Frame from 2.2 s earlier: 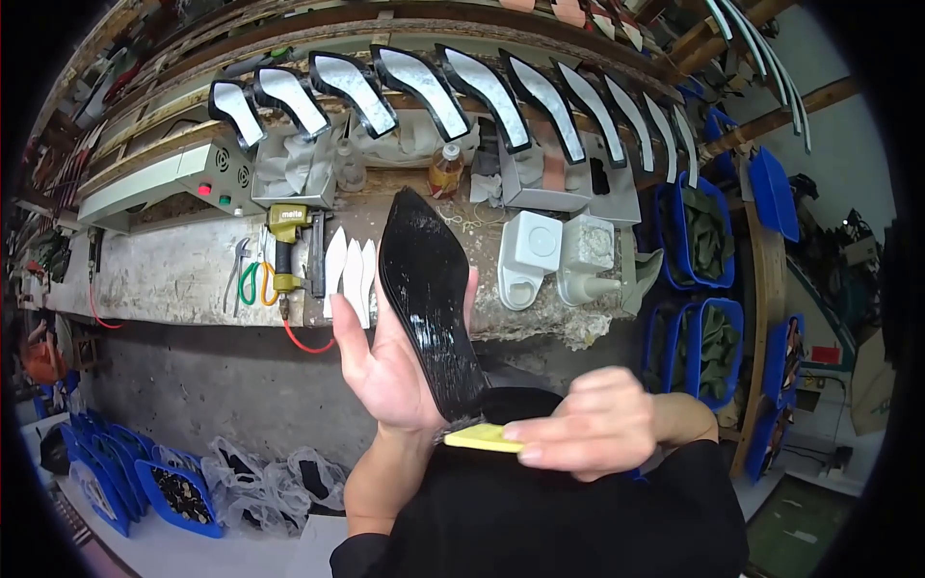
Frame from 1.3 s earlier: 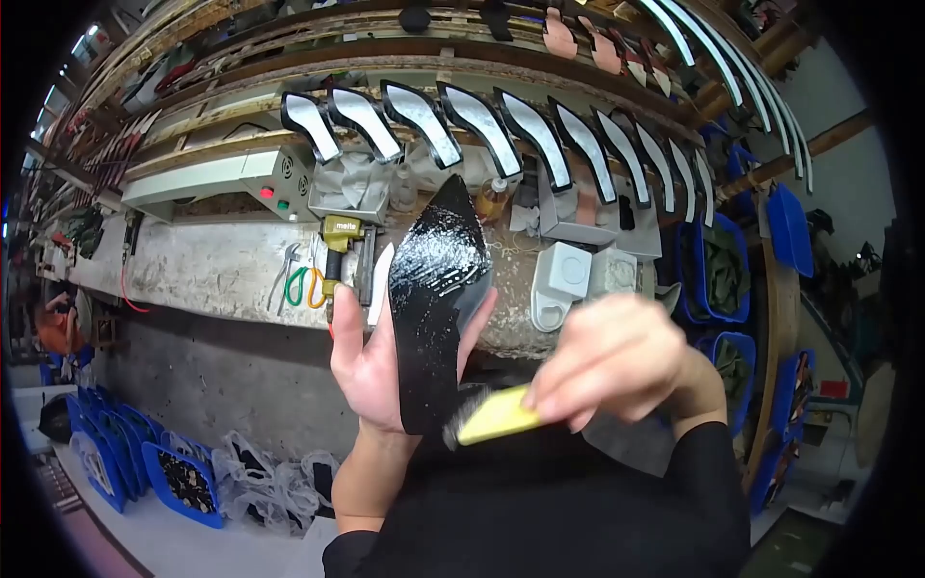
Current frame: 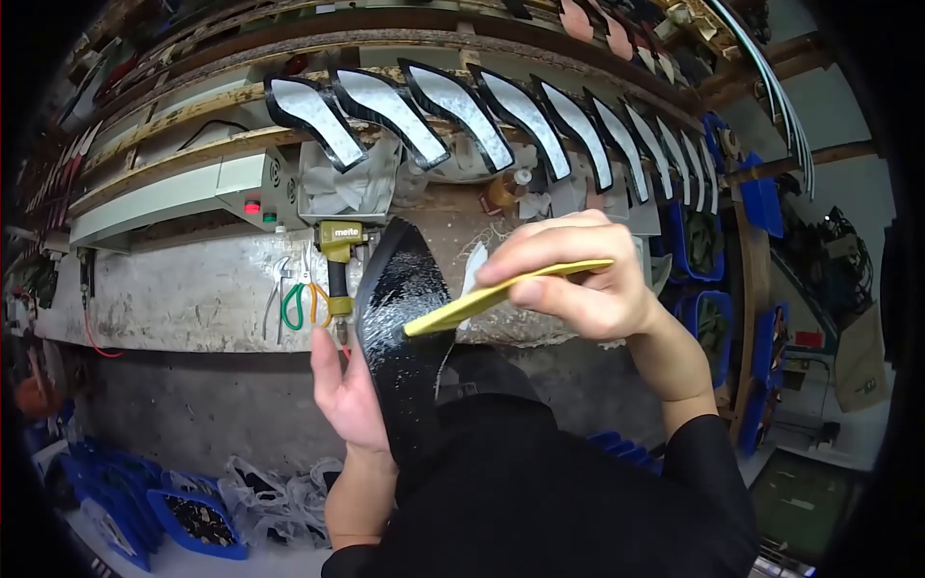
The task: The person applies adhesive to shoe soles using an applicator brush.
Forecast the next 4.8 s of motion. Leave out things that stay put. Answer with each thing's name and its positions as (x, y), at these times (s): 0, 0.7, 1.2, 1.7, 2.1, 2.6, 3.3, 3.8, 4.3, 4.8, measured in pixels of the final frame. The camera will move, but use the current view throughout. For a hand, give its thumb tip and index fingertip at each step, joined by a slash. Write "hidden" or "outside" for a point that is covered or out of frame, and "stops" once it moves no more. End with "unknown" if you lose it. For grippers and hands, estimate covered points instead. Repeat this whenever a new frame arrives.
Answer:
yellow glue brush: (491, 296) (460, 288) (449, 306) (480, 277) (465, 286) (499, 273) (494, 267) (488, 230) (530, 342) (750, 342)
black shoe sole: (405, 332) (355, 337) (359, 345) (394, 309) (416, 292) (409, 296) (420, 298) (428, 323) (476, 306) (461, 251)
stack of black shoe soles: (393, 335) hidden hidden (388, 310) (396, 304) (403, 297) (410, 300) (415, 324) (471, 312) (491, 263)
white pointed sole pad: (414, 297) (414, 297) (423, 319) (453, 290) (446, 293) (470, 290) (426, 300) (432, 330) (490, 310) (471, 251)
left hand: (319, 331)/(388, 281) (313, 335)/(342, 305) (328, 354)/(346, 322) (366, 323)/(382, 287) (393, 296)/(408, 276) (385, 308)/(396, 279) (415, 327)/(414, 286) (430, 383)/(415, 318) (470, 362)/(466, 278) (402, 234)/(468, 158)
right hand: (505, 311)/(487, 295) (462, 289)/(459, 277) (454, 302)/(450, 295) (485, 277)/(478, 269) (471, 289)/(468, 283) (501, 269)/(494, 259) (500, 265)/(494, 254) (496, 237)/(487, 224) (571, 327)/(564, 326) (717, 327)/(730, 312)

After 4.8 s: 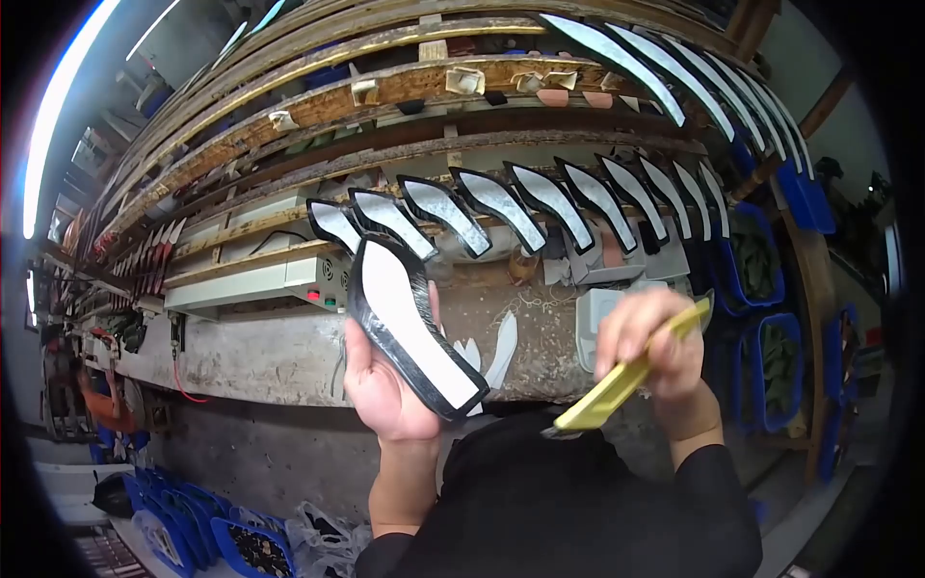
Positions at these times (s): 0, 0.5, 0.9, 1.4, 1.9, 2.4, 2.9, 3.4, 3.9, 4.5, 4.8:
yellow glue brush: (624, 376) (626, 292) (646, 154) (647, 221) (602, 375) (631, 381) (599, 367) (652, 361) (687, 365) (665, 323) (690, 316)
black shoe sole: (409, 327) (460, 164) (552, 73) (539, 68) stops
stack of black shoe soles: (403, 334) (468, 172) (450, 43) (405, 205) (528, 295) (521, 381) (512, 399) (575, 389) (650, 363) (618, 362) (609, 407)
white pointed sole pad: (409, 327) (462, 158) (549, 66) (541, 65) stops
left hand: (348, 321)/(374, 274) (378, 156)/(426, 94) (447, 14)/outside (335, 156)/(358, 98) (455, 271)/(461, 198) (494, 355)/(504, 325) (507, 404)/(498, 357) (569, 409)/(565, 356) (646, 402)/(644, 318) (617, 413)/(606, 325) (600, 461)/(596, 362)
right hand: (581, 365)/(569, 349) (558, 293)/(587, 228) (609, 136)/(626, 110) (609, 195)/(615, 155) (557, 403)/(575, 329) (635, 375)/(629, 372) (602, 367)/(599, 362) (659, 362)/(652, 355) (699, 383)/(705, 369) (680, 366)/(677, 357) (700, 322)/(693, 310)

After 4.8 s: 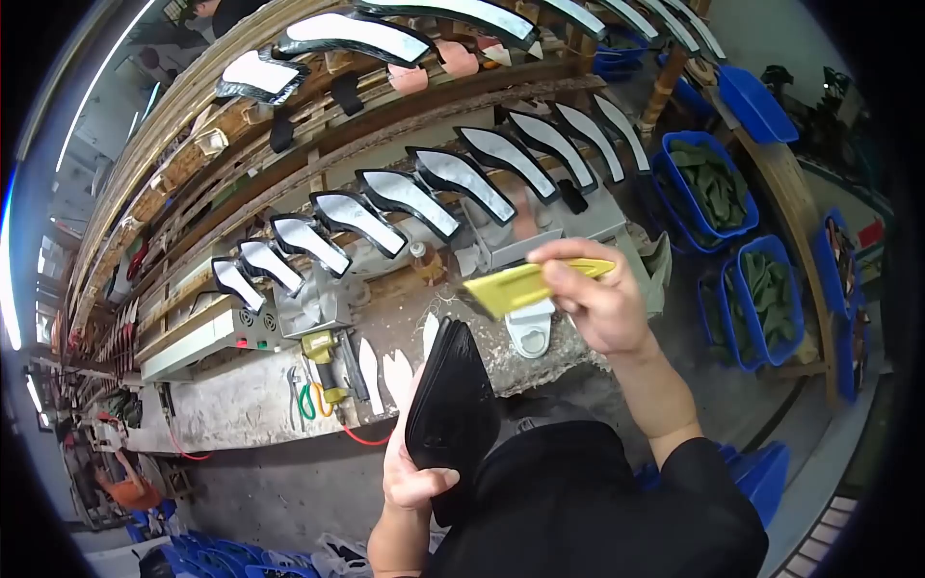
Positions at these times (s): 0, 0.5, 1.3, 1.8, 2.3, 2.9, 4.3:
yellow glue brush: (526, 285) (530, 321) (526, 329) (544, 307) (450, 382) (432, 415) (411, 495)
stack of black shoe soles: (452, 416) (446, 429) (447, 426) (449, 424) (443, 400) (423, 393) (321, 416)
left hand: (448, 481)/(428, 365) (441, 492)/(423, 386) (452, 491)/(424, 393) (452, 491)/(431, 390) (445, 453)/(421, 366) (357, 411)/(396, 350) (262, 434)/(294, 362)
right hand: (548, 290)/(526, 277) (529, 329)/(506, 317) (546, 307)/(523, 307) (565, 302)/(542, 295) (495, 396)/(475, 390) (477, 421)/(452, 419) (447, 491)/(435, 500)

